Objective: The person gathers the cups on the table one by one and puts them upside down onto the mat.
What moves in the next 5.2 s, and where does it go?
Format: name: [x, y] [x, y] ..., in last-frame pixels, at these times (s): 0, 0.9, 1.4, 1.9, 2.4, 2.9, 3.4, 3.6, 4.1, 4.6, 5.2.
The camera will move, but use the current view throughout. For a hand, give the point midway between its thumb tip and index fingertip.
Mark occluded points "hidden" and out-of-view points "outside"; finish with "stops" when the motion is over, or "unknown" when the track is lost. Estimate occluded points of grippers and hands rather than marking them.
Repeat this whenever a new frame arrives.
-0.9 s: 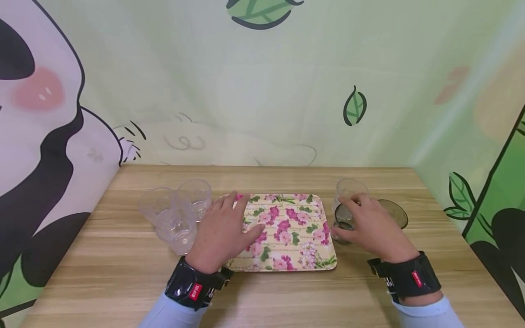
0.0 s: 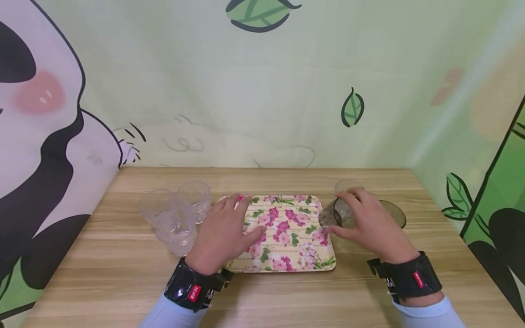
smoky gray glass cup: [338, 215] [328, 211] [323, 211] [317, 212] [311, 213] [306, 214] [302, 215] [299, 217] [296, 219] [290, 223] [289, 224]
left hand: [255, 209] [259, 209] [260, 209] [261, 210] [262, 211] [264, 211] [266, 213] [268, 214] [275, 219] [276, 221] [277, 222]
right hand: [324, 208] [319, 205] [314, 206] [310, 206] [307, 206] [303, 207] [301, 208] [299, 209] [295, 211] [291, 214] [291, 215]

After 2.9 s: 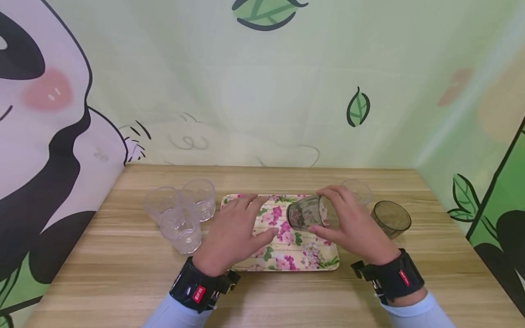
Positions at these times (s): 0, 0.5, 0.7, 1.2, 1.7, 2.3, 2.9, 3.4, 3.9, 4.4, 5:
smoky gray glass cup: [310, 213] [306, 214] [303, 216] [300, 218] [294, 222] [293, 223] [294, 222] [294, 222] [288, 220] [280, 217] [273, 218]
left hand: [268, 210] [270, 211] [272, 213] [279, 218] [280, 220] [281, 221] [281, 219] [282, 220] [281, 217] [277, 212] [273, 209]
right hand: [307, 207] [305, 207] [303, 208] [299, 210] [295, 213] [295, 214] [297, 215] [297, 213] [295, 213] [297, 209] [303, 201]

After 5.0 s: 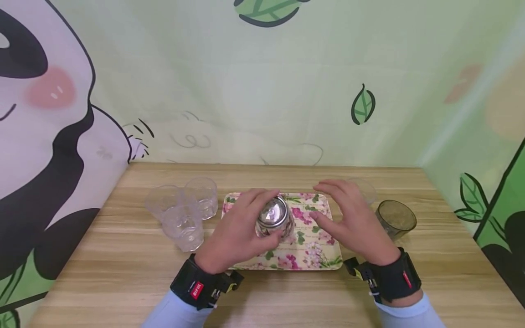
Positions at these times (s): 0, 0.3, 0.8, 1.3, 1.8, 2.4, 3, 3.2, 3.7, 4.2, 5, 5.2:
smoky gray glass cup: [275, 217] [274, 217] [276, 219] [268, 217] [262, 218] [255, 217] [249, 209] [248, 208] [246, 207] stops
left hand: [275, 208] [275, 208] [278, 212] [269, 207] [262, 207] [256, 208] [251, 201] [250, 200] [248, 200] [248, 199] [246, 193] [246, 192]

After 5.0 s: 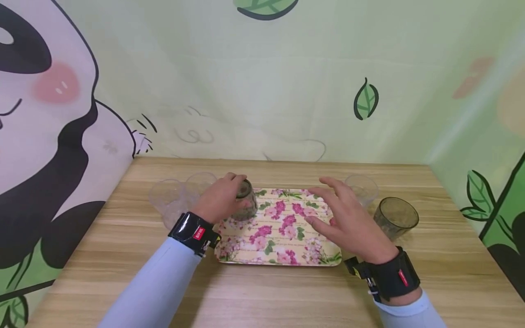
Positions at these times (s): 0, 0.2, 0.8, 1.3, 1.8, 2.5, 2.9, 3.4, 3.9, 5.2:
left hand: [247, 188] [247, 187] [247, 185] [248, 184] [252, 184] [262, 191] stops

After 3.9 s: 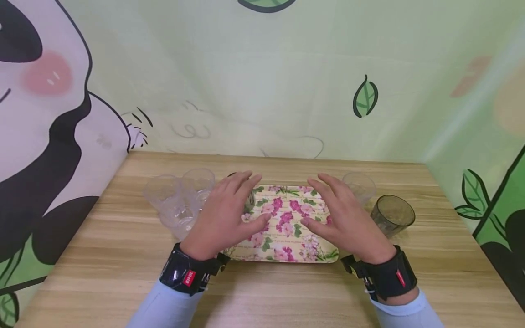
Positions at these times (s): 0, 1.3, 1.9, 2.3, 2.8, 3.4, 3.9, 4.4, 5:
right hand: [301, 198] [302, 197] [306, 197] [309, 197] [316, 196] [327, 196] [339, 197] [348, 196] [359, 196]

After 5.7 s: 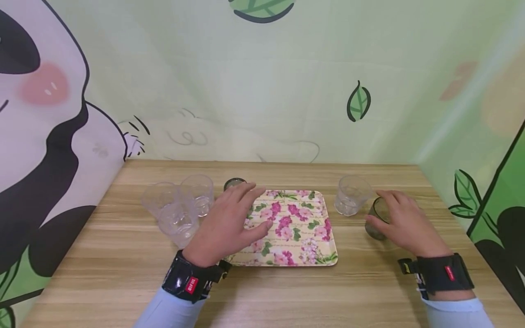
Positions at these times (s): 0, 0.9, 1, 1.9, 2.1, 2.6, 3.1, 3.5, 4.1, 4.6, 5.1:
smoky gray glass cup: [385, 218] [384, 218] [384, 218] [385, 220] [386, 220] [386, 217] [385, 215] [378, 213] [355, 210] [334, 205] [326, 206]
right hand: [360, 202] [361, 204] [361, 204] [360, 207] [363, 206] [365, 203] [364, 202] [358, 200] [341, 196] [325, 193] [318, 195]

